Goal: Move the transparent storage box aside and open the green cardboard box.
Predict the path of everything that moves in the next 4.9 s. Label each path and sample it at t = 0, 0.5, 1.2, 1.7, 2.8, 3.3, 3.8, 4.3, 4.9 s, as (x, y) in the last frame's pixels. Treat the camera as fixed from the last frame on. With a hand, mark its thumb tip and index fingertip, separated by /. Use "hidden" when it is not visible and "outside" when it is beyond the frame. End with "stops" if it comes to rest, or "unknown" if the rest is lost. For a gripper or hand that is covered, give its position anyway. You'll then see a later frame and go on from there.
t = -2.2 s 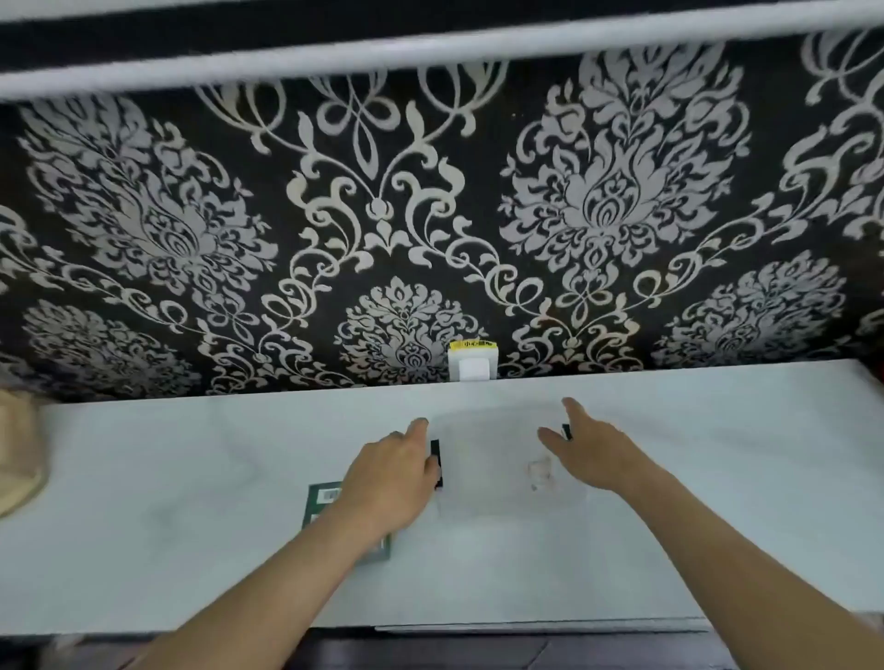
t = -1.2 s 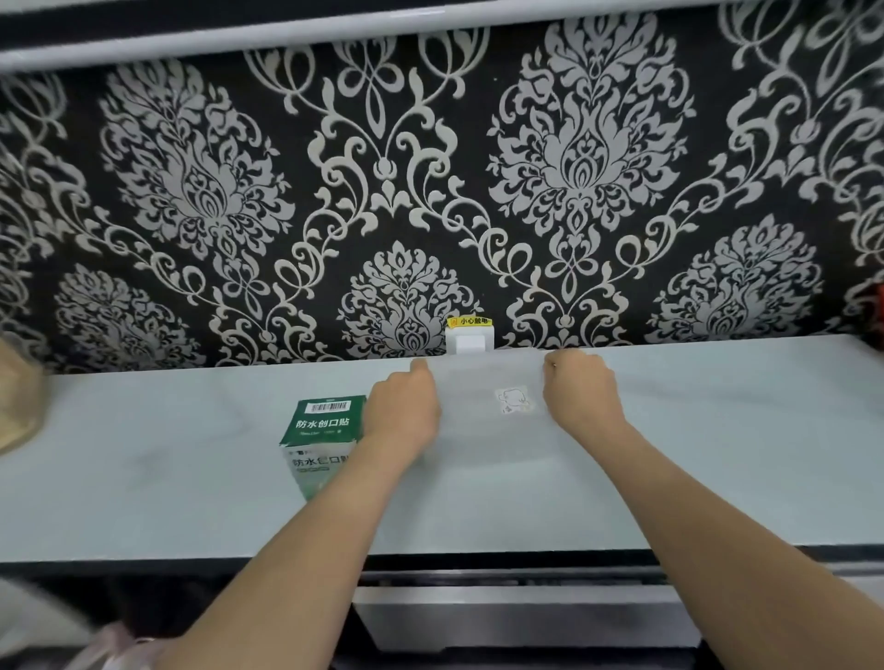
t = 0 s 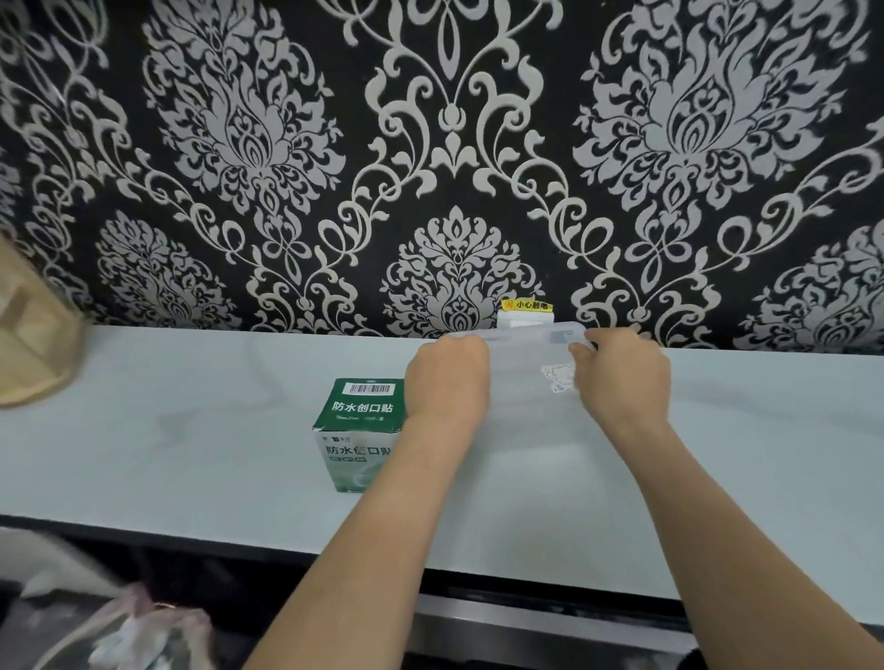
transparent plastic storage box: (525, 387) (473, 390) (361, 369) (347, 360) stops
green cardboard bandage box: (362, 432) (365, 447) (395, 432) (421, 413) (454, 429) (450, 420) (432, 440) (440, 452) (446, 439)
left hand: (446, 361)/(459, 350) (422, 416)/(393, 377) (429, 384)/(409, 384) (452, 397)/(438, 343) (430, 393)/(428, 377) (402, 370)/(432, 374) (396, 383)/(398, 412) (421, 404)/(435, 395) (454, 377)/(457, 369)
right hand: (584, 340)/(592, 364) (551, 342)/(540, 363) (427, 329)/(426, 320) (428, 324)/(408, 333) (447, 370)/(437, 352) (437, 365)/(429, 351) (431, 398)/(430, 404) (444, 385)/(450, 391) (444, 363)/(450, 362)

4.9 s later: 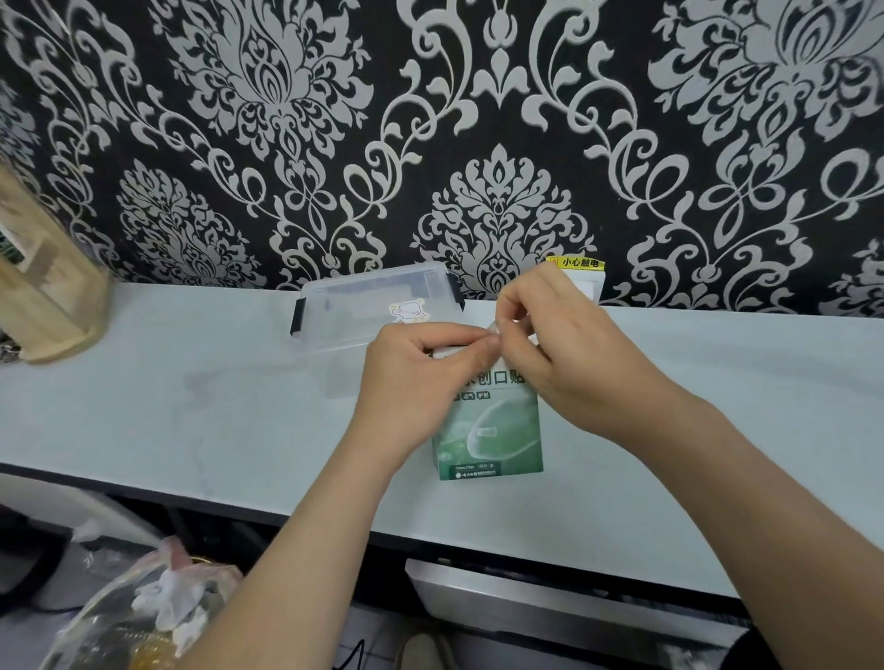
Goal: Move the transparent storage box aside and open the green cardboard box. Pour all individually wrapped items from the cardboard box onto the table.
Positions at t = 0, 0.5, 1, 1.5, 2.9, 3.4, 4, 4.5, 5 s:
green cardboard bandage box: (488, 410) (493, 395) (495, 399) (505, 379) (591, 350) (639, 317) (618, 306) (614, 315) (624, 317)
bunch of wrapped bandages: hidden hidden (497, 385) (515, 342) (576, 345) (536, 370) (568, 389) (568, 389) (558, 366)
left hand: (499, 339)/(503, 330) (471, 333)/(469, 314) (426, 281)/(429, 273) (451, 304)/(395, 223) (544, 377)/(549, 368) (498, 369)/(490, 376) (548, 329)/(559, 299) (558, 340)/(558, 330) (518, 350)/(528, 352)
right hand: (489, 323)/(495, 321) (491, 406)/(466, 335) (508, 442)/(481, 326) (535, 325)/(529, 296) (574, 397)/(588, 296) (617, 358)/(648, 273) (615, 331)/(617, 252) (582, 353)/(606, 264) (602, 348)/(629, 268)

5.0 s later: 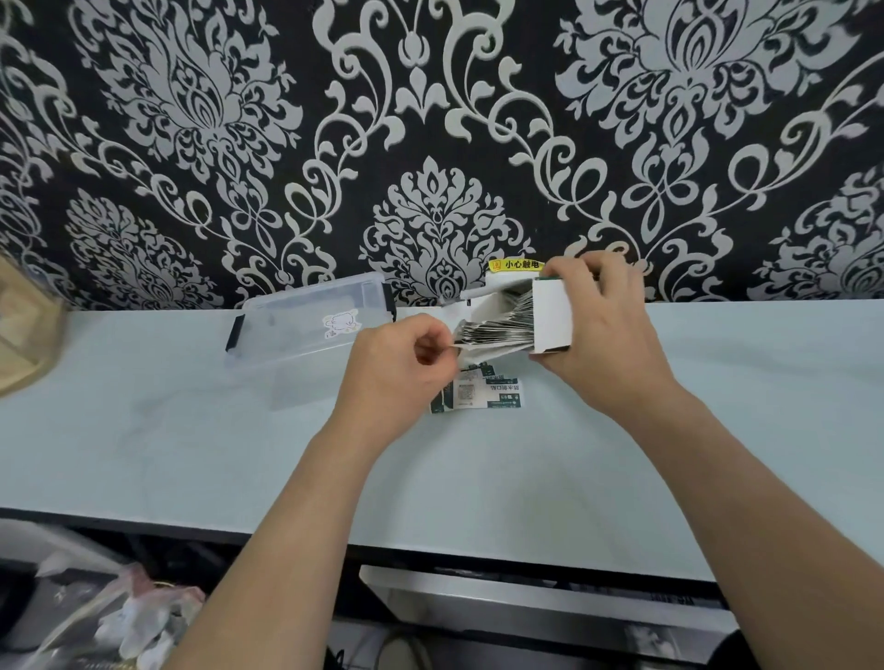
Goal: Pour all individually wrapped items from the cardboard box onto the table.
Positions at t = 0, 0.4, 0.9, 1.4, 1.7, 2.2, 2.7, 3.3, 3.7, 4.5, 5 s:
green cardboard bandage box: (547, 315) (572, 304) (577, 303) (549, 316) (550, 333) (600, 299) (566, 315) (579, 291) (533, 312) (559, 296) (524, 319)
bunch of wrapped bandages: (481, 366) (486, 393) (511, 414) (499, 406) (488, 404) (490, 409) (502, 415) (469, 399) (471, 414) (466, 404) (476, 419)
left hand: (446, 353)/(452, 355) (413, 364)/(425, 353) (515, 413)/(507, 375) (485, 339)/(478, 331) (444, 352)/(451, 352) (424, 369)/(419, 375) (487, 344)/(503, 333) (407, 368)/(429, 355) (399, 365)/(434, 320) (399, 352)/(405, 341) (488, 338)/(493, 306)
right hand: (530, 346)/(546, 268) (555, 339)/(578, 264) (558, 337)/(584, 266) (535, 342)/(554, 268) (539, 368)/(549, 287) (593, 336)/(604, 256) (546, 355)/(562, 274) (558, 330)/(590, 255) (511, 356)/(534, 274) (552, 332)/(573, 260) (528, 347)/(526, 272)

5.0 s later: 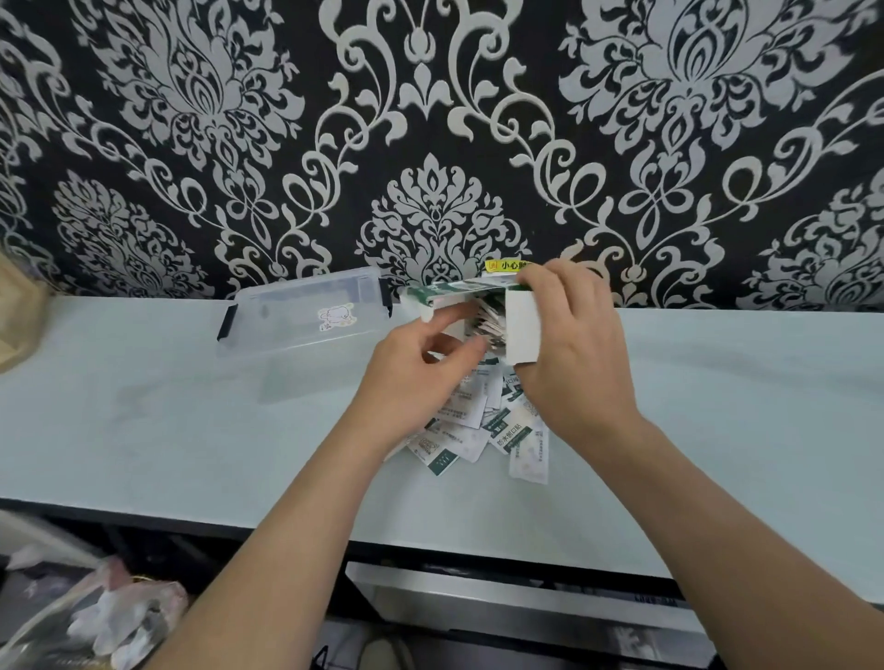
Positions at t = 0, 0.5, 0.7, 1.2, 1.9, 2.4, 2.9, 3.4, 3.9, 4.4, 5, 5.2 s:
green cardboard bandage box: (521, 318) (512, 324) (503, 329) (533, 320) (581, 304) (598, 326) (591, 349) (617, 327) (626, 313) (644, 298) (612, 313) (600, 319)
bunch of wrapped bandages: (470, 414) (470, 414) (470, 414) (458, 405) (471, 413) (468, 415) (494, 418) (494, 418) (509, 408) (500, 409) stops
left hand: (484, 336)/(490, 304) (490, 352)/(491, 326) (487, 347)/(490, 320) (425, 352)/(423, 329) (574, 464)/(574, 398) (574, 398)/(576, 386) (565, 352)/(591, 287) (571, 335)/(570, 324) (505, 350)/(509, 326) (484, 346)/(475, 336) (533, 377)/(529, 358) (502, 350)/(506, 361)
right hand: (524, 347)/(524, 271) (513, 361)/(515, 281) (513, 357)/(502, 289) (549, 357)/(543, 281) (575, 345)/(601, 271) (577, 371)/(608, 292) (583, 378)/(581, 299) (600, 363)/(608, 291) (634, 354)/(629, 281) (650, 324)/(657, 261) (618, 353)/(615, 278) (602, 366)/(600, 288)

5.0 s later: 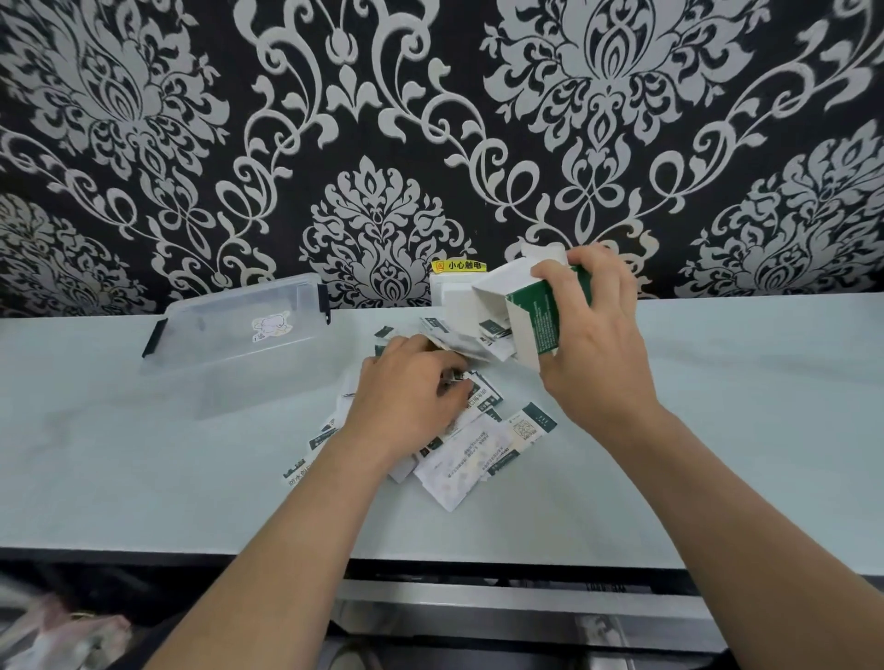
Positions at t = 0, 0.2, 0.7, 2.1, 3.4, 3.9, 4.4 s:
green cardboard bandage box: (544, 308) (534, 314) (509, 307) (469, 294) (482, 319) (571, 288) (590, 284)
bunch of wrapped bandages: (435, 414) (438, 412) (430, 415) (417, 413) (428, 418) (429, 408) (432, 410)
left hand: (473, 375)/(471, 356) (438, 351)/(445, 361) (468, 346)/(484, 329) (419, 372)/(405, 322) (450, 379)/(460, 368) (427, 334)/(446, 312) (443, 329)/(465, 299)
right hand: (554, 347)/(544, 274) (540, 360)/(531, 284) (511, 342)/(502, 274) (493, 331)/(465, 261) (501, 359)/(470, 278) (545, 325)/(577, 242) (582, 319)/(617, 242)

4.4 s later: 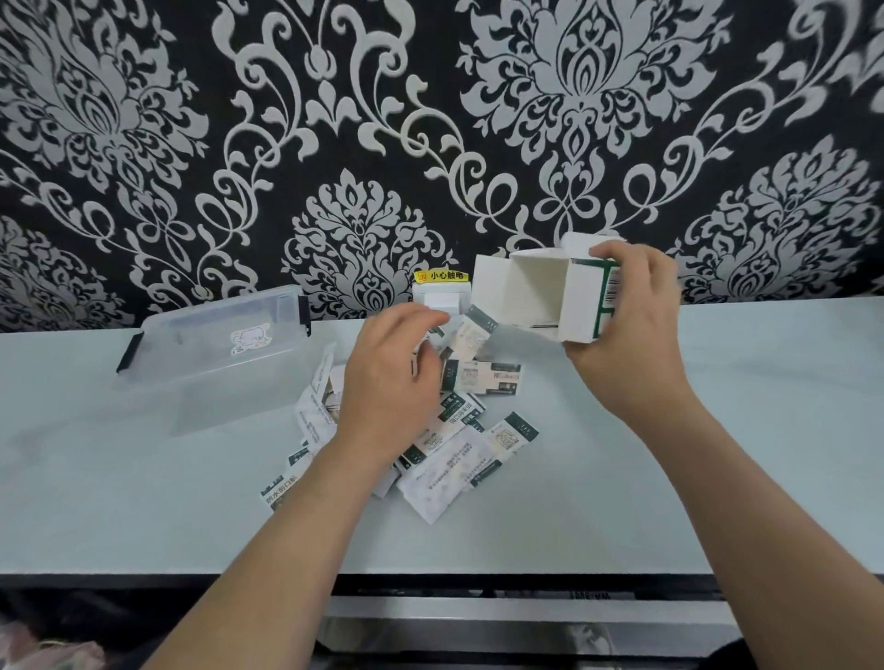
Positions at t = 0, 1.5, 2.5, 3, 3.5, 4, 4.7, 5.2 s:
green cardboard bandage box: (566, 293) (537, 288) (443, 283) (479, 288) (494, 274) (588, 241) (572, 296) (625, 336)
bunch of wrapped bandages: (412, 421) (412, 421) (412, 421) (412, 421) (412, 421) (401, 417) (392, 415) (392, 415)
left hand: (423, 339)/(444, 310) (470, 348)/(464, 300) (384, 296)/(390, 289) (415, 319)/(417, 293) (424, 305)/(385, 272) (510, 419)/(505, 358) (544, 342)/(549, 333) (578, 343)/(597, 300)
right hand: (559, 328)/(591, 252) (544, 334)/(576, 250) (445, 312)/(488, 234) (497, 280)/(533, 237) (484, 331)/(544, 236) (555, 274)/(629, 251) (610, 282)/(585, 325) (617, 296)/(643, 271)

